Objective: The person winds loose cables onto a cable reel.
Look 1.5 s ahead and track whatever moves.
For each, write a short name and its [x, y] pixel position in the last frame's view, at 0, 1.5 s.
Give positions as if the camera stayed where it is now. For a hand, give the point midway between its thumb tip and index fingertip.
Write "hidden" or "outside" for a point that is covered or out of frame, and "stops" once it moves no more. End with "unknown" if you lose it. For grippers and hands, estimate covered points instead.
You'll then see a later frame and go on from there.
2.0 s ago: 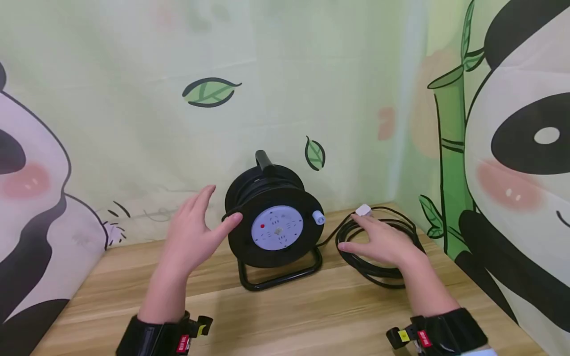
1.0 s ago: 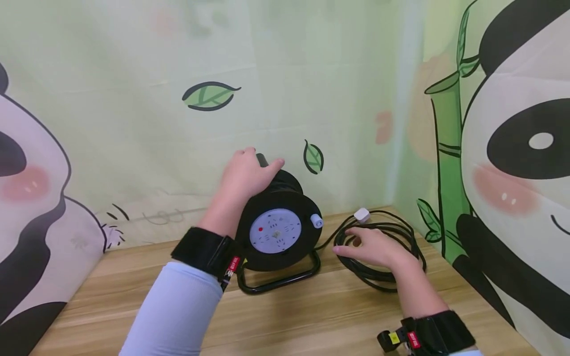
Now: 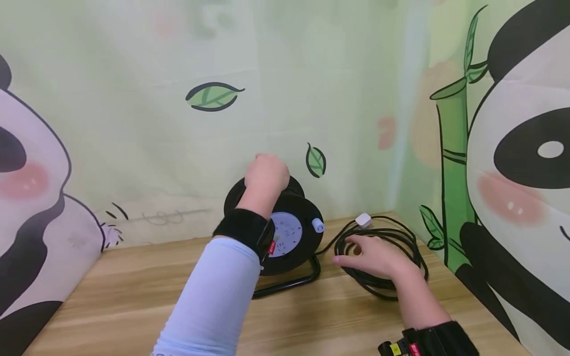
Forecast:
black cable reel: [274, 226] [240, 236]
left hand: [274, 170] [234, 176]

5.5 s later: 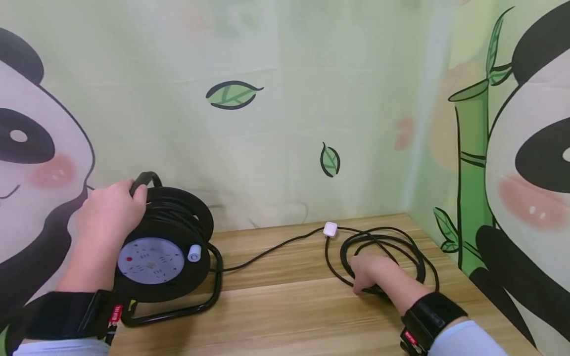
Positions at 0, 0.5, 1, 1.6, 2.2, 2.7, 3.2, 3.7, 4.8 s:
loose black power cable: [385, 259] [373, 268] [371, 273] [372, 271] [372, 271] [369, 274] [369, 274] [370, 272] [358, 270]
left hand: [148, 183] [148, 184] [148, 185] [171, 198] [198, 241] [200, 251] stops
right hand: [347, 274] [345, 285] [335, 280] [273, 243] [237, 257] [229, 267] [226, 271] [243, 248] [317, 215]

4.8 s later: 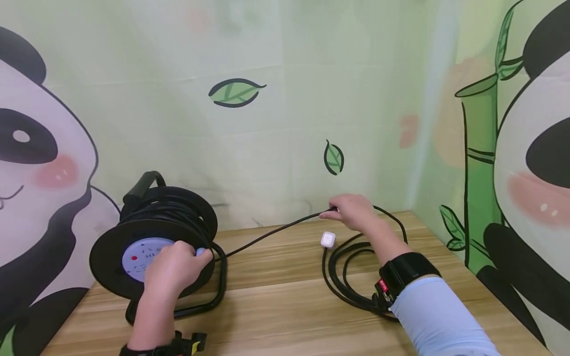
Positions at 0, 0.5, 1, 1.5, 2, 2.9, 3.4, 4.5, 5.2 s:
loose black power cable: [363, 269] [365, 270] [364, 270] [364, 269] [374, 264] [375, 272] [372, 275] [354, 277] [357, 268]
left hand: [205, 254] [206, 255] [206, 262] [208, 272] [196, 287] [167, 294] [148, 294] [126, 280] [128, 282]
right hand: [321, 214] [323, 216] [319, 222] [304, 230] [288, 237] [259, 245] [243, 250] [223, 263] [264, 242]

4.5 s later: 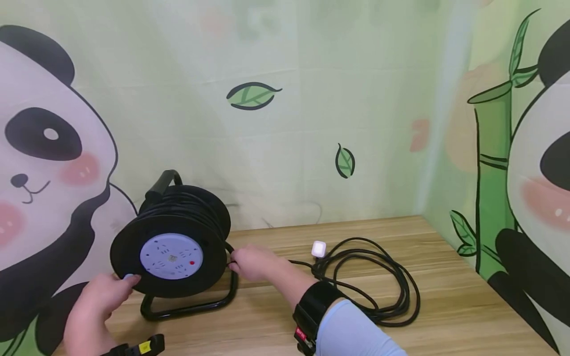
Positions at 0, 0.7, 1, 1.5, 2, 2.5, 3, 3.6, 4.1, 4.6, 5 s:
left hand: [144, 274] [145, 276] [147, 277] [146, 276] [147, 276] [146, 275] [146, 274] [140, 267] [136, 255] [136, 242] [139, 239]
right hand: [235, 261] [276, 241] [288, 239] [321, 226] [347, 215] [358, 215] [358, 215] [350, 217] [341, 223] [329, 225] [319, 228]

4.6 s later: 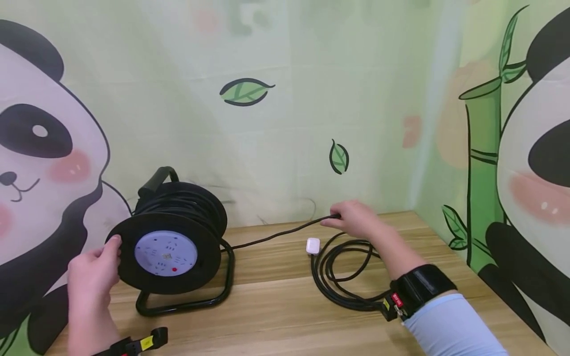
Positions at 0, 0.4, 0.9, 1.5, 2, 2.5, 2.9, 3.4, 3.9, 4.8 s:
loose black power cable: [354, 268] [351, 270] [352, 270] [357, 268] [366, 265] [369, 265] [367, 267] [367, 269] [367, 265] [356, 273]
left hand: [130, 240] [133, 237] [143, 230] [155, 226] [181, 226] [210, 233] [220, 250] [222, 257] stops
right hand: [323, 221] [314, 224] [304, 225] [291, 226] [277, 229] [255, 239] [239, 250] [236, 255] [250, 251] [304, 228]

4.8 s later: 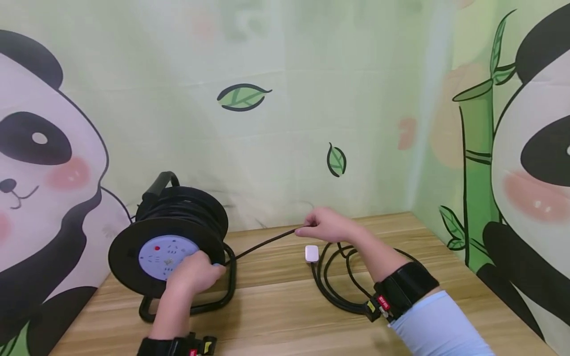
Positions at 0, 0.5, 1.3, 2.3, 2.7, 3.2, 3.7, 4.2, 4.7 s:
loose black power cable: [354, 274] [357, 273] [373, 271] [374, 272] [372, 272] [371, 272] [367, 272] [366, 270] [371, 268]
left hand: [219, 262] [218, 259] [216, 263] [211, 274] [202, 289] [184, 294] [166, 293] [153, 289] [141, 282]
right hand: [302, 230] [320, 222] [377, 202] [364, 211] [352, 216] [333, 223] [318, 227] [306, 229] [291, 234]

